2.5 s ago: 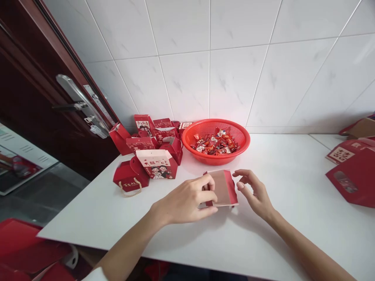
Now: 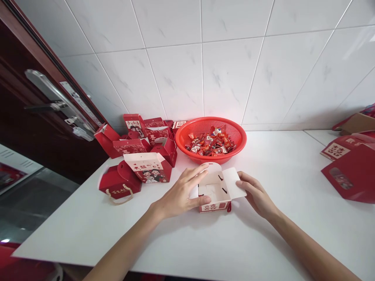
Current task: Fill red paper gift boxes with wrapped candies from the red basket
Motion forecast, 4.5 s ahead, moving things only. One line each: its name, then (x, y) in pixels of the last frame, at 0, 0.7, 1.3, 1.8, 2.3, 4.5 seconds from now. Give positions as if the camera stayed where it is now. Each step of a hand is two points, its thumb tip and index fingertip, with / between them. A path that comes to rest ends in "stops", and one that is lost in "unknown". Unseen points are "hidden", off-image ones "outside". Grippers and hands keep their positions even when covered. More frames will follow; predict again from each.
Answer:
left hand: (211, 201)/(212, 170) (209, 204)/(209, 165) (207, 181)/(207, 169) (209, 147)/(211, 145) (210, 145)/(209, 142) (212, 133)/(210, 132)
right hand: (235, 180)/(231, 182) (233, 183)/(229, 185) (238, 177)/(231, 181) (239, 177)/(229, 179) (232, 178)/(229, 181) (237, 131)/(239, 135)

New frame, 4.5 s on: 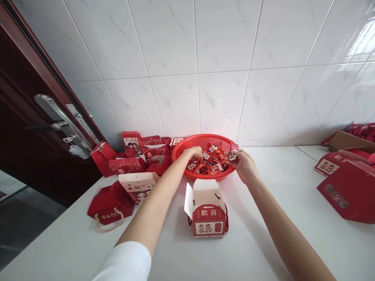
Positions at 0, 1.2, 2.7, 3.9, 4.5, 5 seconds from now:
handful of wrapped candies: (233, 154) (231, 153) (220, 156) (225, 157) stops
left hand: (208, 150)/(207, 149) (214, 144)/(214, 141) (217, 154)/(215, 152) (201, 159)/(201, 157) (198, 175)/(202, 167) (205, 156)/(204, 151)
right hand: (232, 150)/(234, 153) (226, 152)/(226, 151) (213, 157)/(215, 153) (217, 154)/(219, 151) (219, 156)/(220, 153) (223, 154)/(222, 151)

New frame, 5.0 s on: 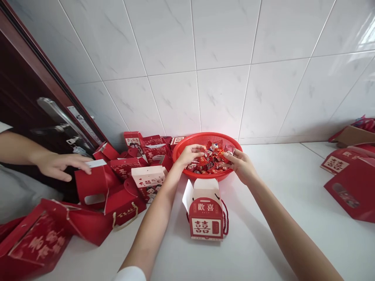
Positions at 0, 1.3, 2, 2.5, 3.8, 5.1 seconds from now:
handful of wrapped candies: (226, 155) (230, 154) (231, 156) (229, 158) (245, 147) (232, 155)
left hand: (206, 154)/(205, 149) (213, 167)/(206, 161) (213, 152)/(209, 151) (218, 157)/(213, 155) (215, 150)/(213, 149) (212, 153)/(209, 151)
right hand: (223, 152)/(223, 150) (226, 152)/(227, 152) (228, 154)/(229, 152) (225, 156)/(226, 154) (240, 147)/(244, 146) (229, 151)/(231, 151)

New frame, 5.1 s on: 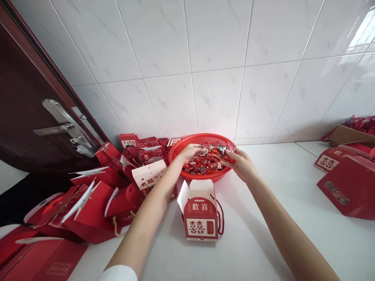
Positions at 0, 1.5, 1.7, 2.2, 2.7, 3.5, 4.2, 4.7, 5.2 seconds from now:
handful of wrapped candies: (226, 152) (226, 156) (227, 156) (227, 156) (227, 157) (224, 153) (216, 155) (217, 155) (219, 154)
left hand: (207, 152)/(205, 150) (206, 153)/(203, 153) (206, 153)/(204, 154) (210, 165)/(213, 158) (212, 172)/(215, 168) (207, 156)/(204, 147) (204, 155)/(197, 162) (204, 158)/(203, 156) (205, 158)/(202, 160)
right hand: (223, 149)/(226, 149) (222, 151)/(226, 152) (223, 151)/(226, 151) (222, 151)/(226, 151) (221, 152)/(226, 152) (221, 150)/(221, 147) (215, 153)/(214, 148) (216, 152)/(215, 147) (218, 152)/(217, 148)

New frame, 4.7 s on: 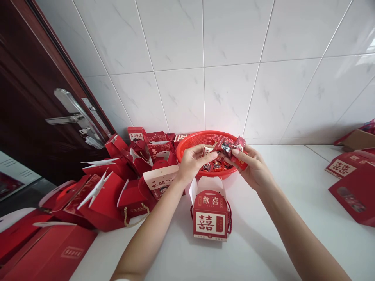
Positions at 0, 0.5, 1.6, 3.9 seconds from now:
small red gift box with double-happiness print: (210, 212) (210, 212) (210, 212) (219, 242)
handful of wrapped candies: (232, 151) (235, 151) (238, 149) (221, 215)
left hand: (218, 154)/(216, 152) (219, 154)/(216, 156) (215, 148)/(215, 156) (205, 253)/(199, 223)
right hand: (232, 149)/(230, 144) (234, 149)/(232, 144) (237, 146)/(235, 144) (229, 219)/(223, 221)

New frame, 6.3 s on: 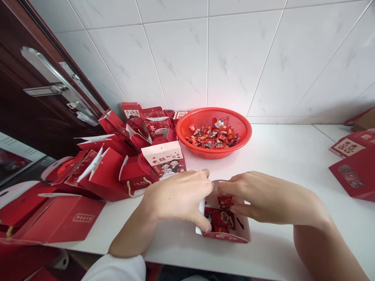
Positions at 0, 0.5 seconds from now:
small red gift box with double-happiness print: (226, 217) (222, 207)
handful of wrapped candies: (221, 216) (219, 203)
left hand: (209, 230)/(205, 203) (204, 184)/(207, 191)
right hand: (233, 202)/(225, 209) (252, 201)/(237, 209)

